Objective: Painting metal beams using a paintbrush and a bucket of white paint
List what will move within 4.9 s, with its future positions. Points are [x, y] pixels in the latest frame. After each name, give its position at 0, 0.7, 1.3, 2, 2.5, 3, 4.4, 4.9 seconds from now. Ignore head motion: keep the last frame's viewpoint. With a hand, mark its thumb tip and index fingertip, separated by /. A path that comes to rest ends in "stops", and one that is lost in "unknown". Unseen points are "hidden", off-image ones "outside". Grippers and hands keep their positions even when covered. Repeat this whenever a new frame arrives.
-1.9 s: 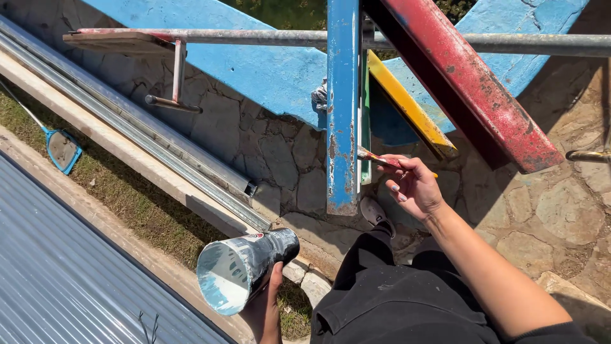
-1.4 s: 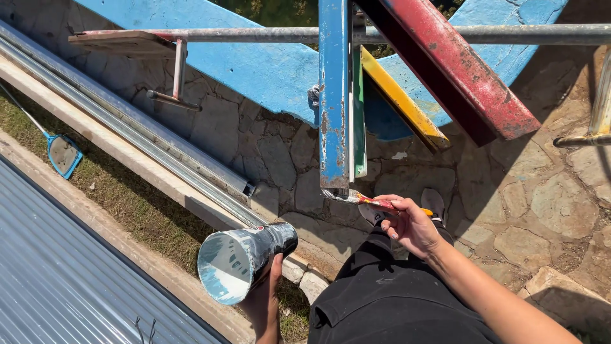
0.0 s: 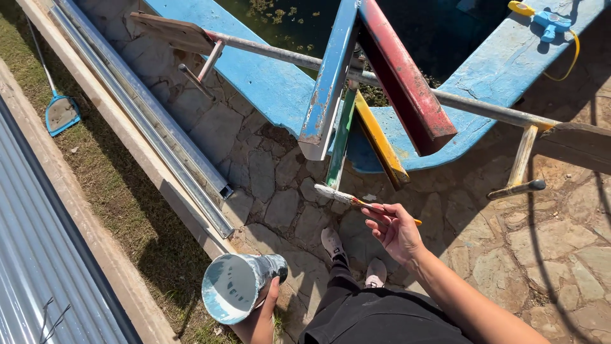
paint-stained bucket of white paint: [243, 284] [302, 290] [270, 271] [268, 253] [265, 247] [267, 248] [256, 240] [259, 243]
paintbrush with red and yellow handle: [363, 204] [458, 236] [334, 303] [304, 283] [301, 260] [284, 249] [279, 240] [280, 237]
left hand: [274, 279]/[229, 277] [300, 286]/[269, 275] [258, 267]/[249, 251] [255, 250]/[250, 231] [257, 246]/[248, 225] [253, 241]/[251, 223] [250, 238]/[236, 219] [251, 239]/[241, 219]
right hand: [384, 208]/[370, 206] [520, 223]/[484, 241] [359, 310]/[354, 301] [314, 283]/[311, 280] [295, 280]/[312, 254] [272, 261]/[290, 242] [286, 235]/[287, 239] [283, 231]/[283, 239]

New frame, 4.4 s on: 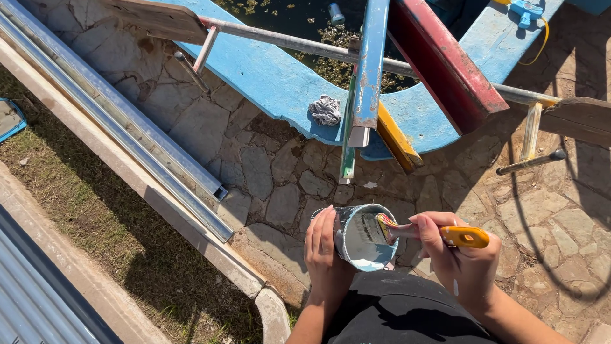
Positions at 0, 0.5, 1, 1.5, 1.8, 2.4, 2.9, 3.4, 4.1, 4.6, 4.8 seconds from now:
paint-stained bucket of white paint: [359, 235] [364, 238] [360, 234] [360, 235] [362, 236] [355, 230] [357, 228] [355, 226] [322, 208] [330, 206] [333, 205]
paintbrush with red and yellow handle: [409, 230] [406, 227] [409, 247] [401, 242] [404, 244] [428, 219] [434, 210] [436, 209] [407, 221] [400, 232] [407, 228]
left hand: [348, 233]/[332, 214] [351, 234]/[337, 214] [347, 231]/[328, 214] [339, 231]/[329, 214] [345, 233]/[331, 214] [348, 229]/[327, 213] [349, 233]/[328, 210] [356, 234]/[328, 207] [345, 231]/[299, 200] [349, 223]/[304, 193] [353, 224]/[305, 193]
right hand: [423, 223]/[414, 228] [416, 220]/[407, 229] [421, 267]/[408, 239] [414, 265]/[407, 251] [413, 265]/[407, 253] [465, 202]/[449, 210] [477, 185]/[453, 203] [479, 187]/[456, 201] [457, 233]/[433, 217] [421, 258]/[404, 242] [424, 248]/[413, 230]

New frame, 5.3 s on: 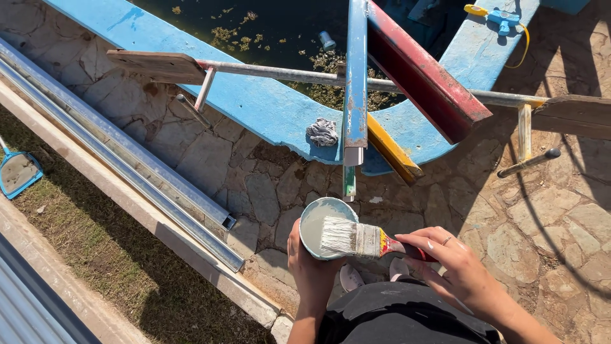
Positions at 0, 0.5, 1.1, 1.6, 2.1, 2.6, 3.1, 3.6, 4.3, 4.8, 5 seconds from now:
paint-stained bucket of white paint: [327, 228] [333, 207] [298, 179] [295, 183] [297, 184] [294, 183] [280, 191] [281, 189] [269, 196] [269, 206] [267, 209]
paintbrush with red and yellow handle: [393, 246] [408, 178] [381, 83] [369, 72] [367, 84] [370, 89] [373, 102] [377, 130] [375, 166] [368, 182] [367, 186]
left hand: [347, 247]/[299, 219] [353, 227]/[305, 200] [328, 181]/[291, 173] [325, 184]/[284, 181] [327, 185]/[285, 183] [328, 185]/[285, 182] [313, 196]/[273, 189] [314, 196]/[268, 191] [300, 206]/[254, 195] [298, 219]/[254, 203] [295, 222]/[254, 205]
right hand: [410, 261]/[397, 238] [417, 198]/[416, 184] [380, 96]/[396, 108] [365, 76]/[365, 81] [364, 77]/[361, 81] [368, 85]/[362, 83] [374, 108]/[370, 100] [377, 135]/[372, 128] [371, 169]/[370, 159] [367, 191]/[366, 180] [366, 193]/[365, 183]

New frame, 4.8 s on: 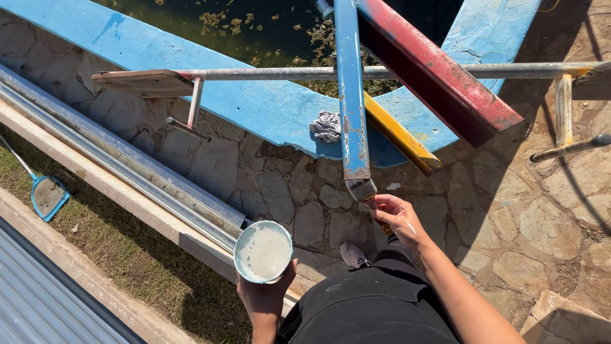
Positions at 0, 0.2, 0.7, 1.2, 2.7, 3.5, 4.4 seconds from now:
paint-stained bucket of white paint: [264, 252] [262, 257] [263, 261] [260, 267] [266, 266] [273, 256] [264, 267]
paintbrush with red and yellow handle: [372, 203] [372, 207] [373, 215] [370, 209] [406, 203] [426, 195] [384, 203]
left hand: [295, 264]/[248, 249] [293, 268]/[247, 253] [293, 272]/[251, 260] [291, 278]/[245, 266] [296, 276]/[256, 265] [308, 261]/[275, 254] [295, 271]/[260, 265]
right hand: [372, 213]/[370, 200] [371, 216]/[370, 204] [375, 228]/[374, 214] [367, 220]/[366, 210] [409, 221]/[409, 207] [439, 214]/[434, 195] [406, 222]/[388, 204]

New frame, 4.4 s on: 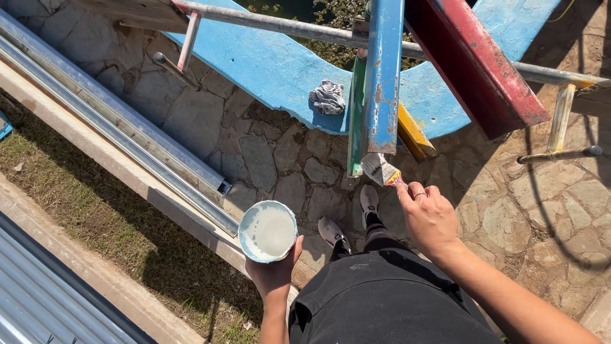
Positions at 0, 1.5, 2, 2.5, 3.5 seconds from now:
paint-stained bucket of white paint: [268, 231] hidden hidden [286, 222] [257, 234]
paintbrush with red and yellow handle: [397, 182] [386, 44] [387, 37] [403, 76] [387, 188]
right hand: [417, 203]/[401, 183] [375, 57]/[381, 54] [375, 39]/[379, 34] [403, 81]/[397, 69] [388, 202]/[383, 184]

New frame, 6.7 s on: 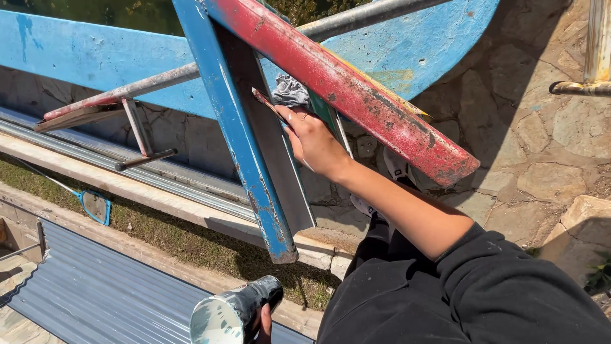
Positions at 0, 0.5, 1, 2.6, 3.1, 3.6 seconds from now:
paint-stained bucket of white paint: hidden hidden [229, 315] hidden hidden [224, 340]
paintbrush with red and yellow handle: [275, 110] [290, 126] [305, 205] [249, 109] [266, 143] [310, 260]
right hand: [289, 128]/[276, 110] [315, 155]/[299, 130] [349, 244]/[312, 209] [246, 113]/[238, 95] [259, 150]/[255, 133] [312, 275]/[311, 266]

